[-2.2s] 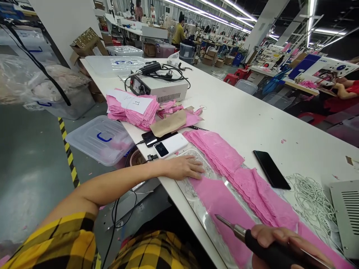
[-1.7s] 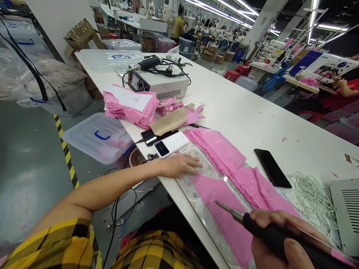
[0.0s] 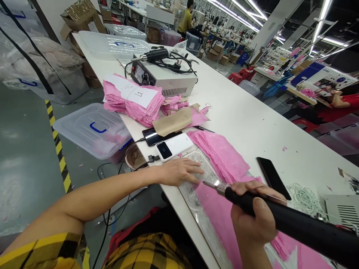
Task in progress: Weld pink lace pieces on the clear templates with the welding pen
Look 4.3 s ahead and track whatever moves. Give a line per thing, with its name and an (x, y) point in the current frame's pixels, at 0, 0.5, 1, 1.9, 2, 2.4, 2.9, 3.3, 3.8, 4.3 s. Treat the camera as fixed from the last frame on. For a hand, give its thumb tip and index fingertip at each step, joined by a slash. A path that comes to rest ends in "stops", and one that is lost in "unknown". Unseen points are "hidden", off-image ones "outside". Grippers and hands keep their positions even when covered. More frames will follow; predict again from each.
black welding pen: (286, 222) (282, 214) (283, 212) (323, 224) (348, 234) (333, 235) (325, 230) (320, 229) (309, 223) (293, 211)
left hand: (186, 177)/(197, 186) (186, 177)/(197, 186) (186, 176)/(196, 184) (189, 174)/(198, 184) (192, 177)/(202, 185) (195, 185)/(206, 189) (194, 184)/(204, 189) stops
right hand: (252, 197)/(258, 193) (248, 193)/(254, 188) (248, 191)/(252, 188) (280, 196)/(285, 193) (297, 201)/(303, 199) (292, 204)/(296, 203) (285, 200)/(289, 203) (283, 201)/(287, 201) (273, 197)/(278, 200) (258, 190)/(263, 190)

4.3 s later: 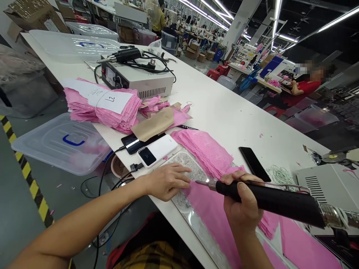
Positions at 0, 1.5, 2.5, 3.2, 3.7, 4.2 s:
black welding pen: (269, 199) (343, 250) (337, 245) outside outside outside
left hand: (180, 188)/(190, 192) (212, 205)/(217, 195) (208, 203)/(216, 194) (207, 202)/(217, 193) (207, 201)/(219, 193) (219, 207)/(227, 204)
right hand: (239, 183)/(243, 182) (297, 216)/(301, 215) (292, 212)/(296, 214) (321, 237)/(327, 238) (321, 236)/(326, 238) outside

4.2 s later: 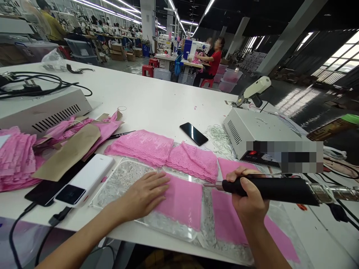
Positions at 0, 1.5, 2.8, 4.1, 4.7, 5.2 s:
black welding pen: (269, 189) (266, 189) (245, 179) (275, 202) (276, 209) (309, 210)
left hand: (165, 196)/(173, 188) (204, 212)/(206, 199) (206, 212)/(207, 201) (203, 241)/(205, 226) (204, 243)/(205, 228) (215, 246)/(215, 232)
right hand: (241, 179)/(244, 176) (238, 179)/(241, 178) (221, 171)/(224, 170) (243, 193)/(244, 190) (246, 203)/(245, 198) (272, 199)/(272, 193)

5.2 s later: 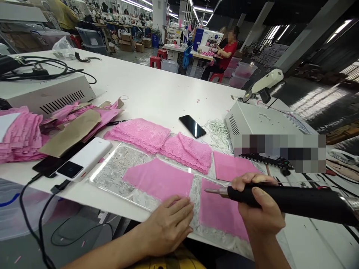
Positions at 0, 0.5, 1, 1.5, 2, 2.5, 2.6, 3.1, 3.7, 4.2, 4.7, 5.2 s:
black welding pen: (285, 200) (277, 190) (272, 188) (279, 197) (283, 202) (282, 205) (296, 210) (323, 216) (306, 207) (340, 223) (335, 221) outside
left hand: (193, 227)/(196, 215) (211, 224)/(210, 206) (210, 226)/(210, 208) (206, 233)/(207, 218) (205, 235)/(207, 220) (206, 237)/(208, 221) (208, 234)/(210, 220) (212, 210)/(211, 193) (210, 209)/(210, 192) (208, 205)/(211, 192) stops
right hand: (252, 188)/(253, 183) (247, 177)/(250, 175) (245, 176)/(248, 175) (250, 188)/(251, 185) (252, 194)/(251, 190) (251, 199)/(250, 195) (262, 197)/(261, 192) (283, 195)/(286, 192) (270, 189)/(273, 187) (296, 200)/(299, 197) (294, 198)/(296, 198) (322, 211)/(327, 211)

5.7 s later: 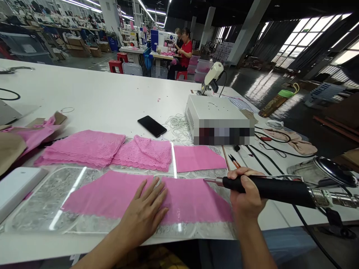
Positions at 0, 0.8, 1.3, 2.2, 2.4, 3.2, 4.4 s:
black welding pen: (270, 189) (288, 203) (289, 203) (306, 213) (308, 215) (345, 241) (351, 249)
right hand: (241, 176)/(245, 177) (256, 189)/(259, 186) (257, 188)/(260, 186) (267, 195)/(269, 194) (274, 198)/(276, 196) (297, 215)/(299, 212) (304, 225)/(307, 221)

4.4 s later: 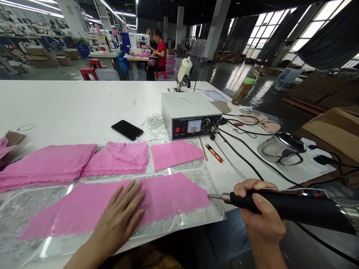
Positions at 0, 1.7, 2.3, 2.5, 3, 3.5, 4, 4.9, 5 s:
pink lace piece: (76, 210) (96, 219) (98, 215) (94, 217) (93, 219) (100, 216) (98, 214) (90, 219) (90, 215)
left hand: (139, 209)/(147, 193) (43, 217)/(52, 215) (39, 232)/(44, 228) (32, 241)/(37, 237) (29, 241)/(36, 239) (27, 242)/(35, 240) (28, 242)/(35, 240) (24, 245)/(34, 244) (19, 231)/(28, 234)

